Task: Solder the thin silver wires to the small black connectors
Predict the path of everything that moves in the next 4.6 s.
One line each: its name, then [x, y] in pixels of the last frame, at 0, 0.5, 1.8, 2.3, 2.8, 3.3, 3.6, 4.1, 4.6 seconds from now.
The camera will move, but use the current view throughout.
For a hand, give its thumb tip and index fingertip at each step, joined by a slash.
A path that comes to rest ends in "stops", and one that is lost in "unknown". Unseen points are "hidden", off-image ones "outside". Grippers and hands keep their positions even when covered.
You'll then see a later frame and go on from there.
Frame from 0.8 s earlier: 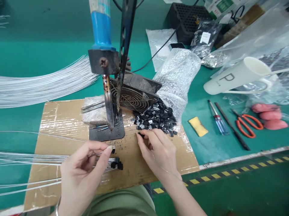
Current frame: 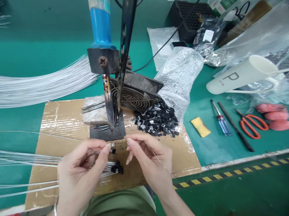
thin solder wire: [154, 154] [144, 152] [139, 150] [144, 162] stops
small bunch of silver wires: [53, 158] [53, 158] [54, 154] [53, 152] [51, 150] [50, 148] stops
small black connector: [128, 143] [117, 145] [117, 144] [115, 139] [115, 135] stops
left hand: [106, 147]/[106, 149] [109, 147]/[108, 151] [110, 146]/[111, 151] [109, 140]/[110, 143] [110, 136]/[109, 140] [109, 135]/[108, 138] stops
right hand: [128, 140]/[126, 140] [118, 141]/[116, 143] [136, 141]/[122, 131] [129, 147]/[131, 156] [124, 148]/[128, 155] [125, 146]/[129, 154] [124, 147]/[128, 155] stops

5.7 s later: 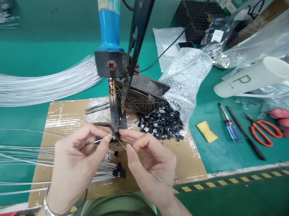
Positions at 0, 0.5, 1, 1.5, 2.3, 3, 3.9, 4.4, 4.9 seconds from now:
right hand: [125, 149]/[129, 158] [125, 149]/[129, 159] [125, 148]/[128, 158] [125, 148]/[128, 158] [124, 147]/[127, 158] [124, 147]/[126, 157] [124, 146]/[126, 155] stops

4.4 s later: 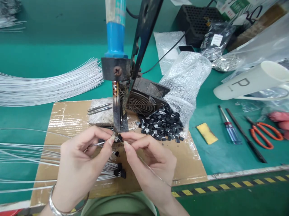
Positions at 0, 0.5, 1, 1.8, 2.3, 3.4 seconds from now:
thin solder wire: [144, 163] [144, 164] [144, 163] [143, 161] [143, 161] [185, 147]
small bunch of silver wires: [54, 147] [57, 148] [57, 148] [57, 148] [57, 148] [41, 154]
small black connector: [119, 138] [119, 138] [118, 137] [119, 137] [118, 137] [116, 153]
left hand: [112, 141]/[113, 143] [113, 141]/[111, 143] [112, 138]/[112, 139] [113, 139]/[113, 140] [113, 139]/[113, 140] [100, 150]/[104, 148]
right hand: [126, 145]/[126, 154] [125, 146]/[126, 154] [124, 144]/[126, 154] [124, 145]/[126, 154] [124, 144]/[126, 153] [200, 139]/[172, 137]

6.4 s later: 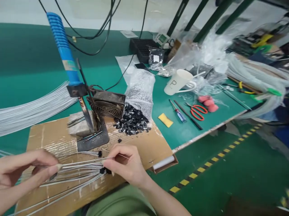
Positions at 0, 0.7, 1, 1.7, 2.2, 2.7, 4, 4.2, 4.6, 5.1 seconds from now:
thin solder wire: [124, 156] [122, 154] [119, 155] [124, 154] [123, 154] [122, 151] [123, 150] [124, 149] [120, 149] [120, 150]
small bunch of silver wires: [61, 166] [38, 172] [13, 174] [46, 160] [50, 160] stops
right hand: [100, 164]/[109, 168] [106, 158]/[111, 169] [104, 160]/[108, 171] [105, 152]/[107, 163] [104, 153]/[108, 163] [107, 146]/[102, 152] [103, 150]/[103, 154] [103, 151]/[104, 156] [104, 147]/[103, 153] [104, 148]/[100, 152]

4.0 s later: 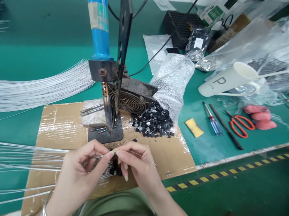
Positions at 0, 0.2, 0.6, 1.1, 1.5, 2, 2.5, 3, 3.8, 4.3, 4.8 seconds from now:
thin solder wire: [141, 156] [141, 155] [136, 154] [135, 155] [139, 155] [136, 155] [137, 154] [136, 154] [174, 157] [171, 158] [156, 155]
small bunch of silver wires: [56, 151] [57, 151] [56, 151] [55, 153] [55, 154] [54, 154] [55, 152] [55, 152] [56, 156] stops
small black connector: hidden hidden hidden hidden hidden hidden hidden hidden [150, 135] [147, 137] [132, 147]
left hand: [111, 154]/[108, 162] [111, 153]/[108, 163] [109, 152]/[107, 157] [112, 150]/[107, 158] [110, 149]/[107, 156] [107, 150]/[105, 156] [107, 153]/[105, 157] [106, 151]/[105, 154] [107, 149]/[106, 149] stops
right hand: [116, 152]/[114, 155] [116, 153]/[115, 156] [118, 148]/[115, 153] [117, 149]/[111, 151] [121, 146]/[113, 147] [116, 150]/[114, 154] [115, 152]/[118, 156] [118, 149]/[116, 153] [152, 136]/[151, 134] [148, 137]/[148, 138] [132, 144]/[131, 145]

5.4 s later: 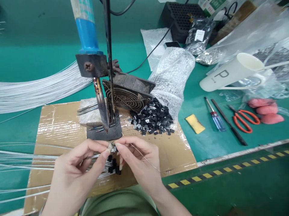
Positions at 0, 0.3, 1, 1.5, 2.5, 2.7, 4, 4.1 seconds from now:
small bunch of silver wires: [52, 157] [53, 157] [52, 155] [50, 151] [46, 146] stops
small black connector: [115, 148] [114, 148] [114, 143] [113, 139] [110, 134] stops
left hand: [109, 152]/[111, 155] [110, 151]/[110, 154] [107, 145]/[108, 150] [106, 141]/[107, 144] [103, 137]/[103, 138] stops
right hand: [115, 144]/[115, 147] [113, 146]/[113, 148] [133, 143]/[126, 139] [123, 147]/[127, 154] [119, 141]/[124, 150] stops

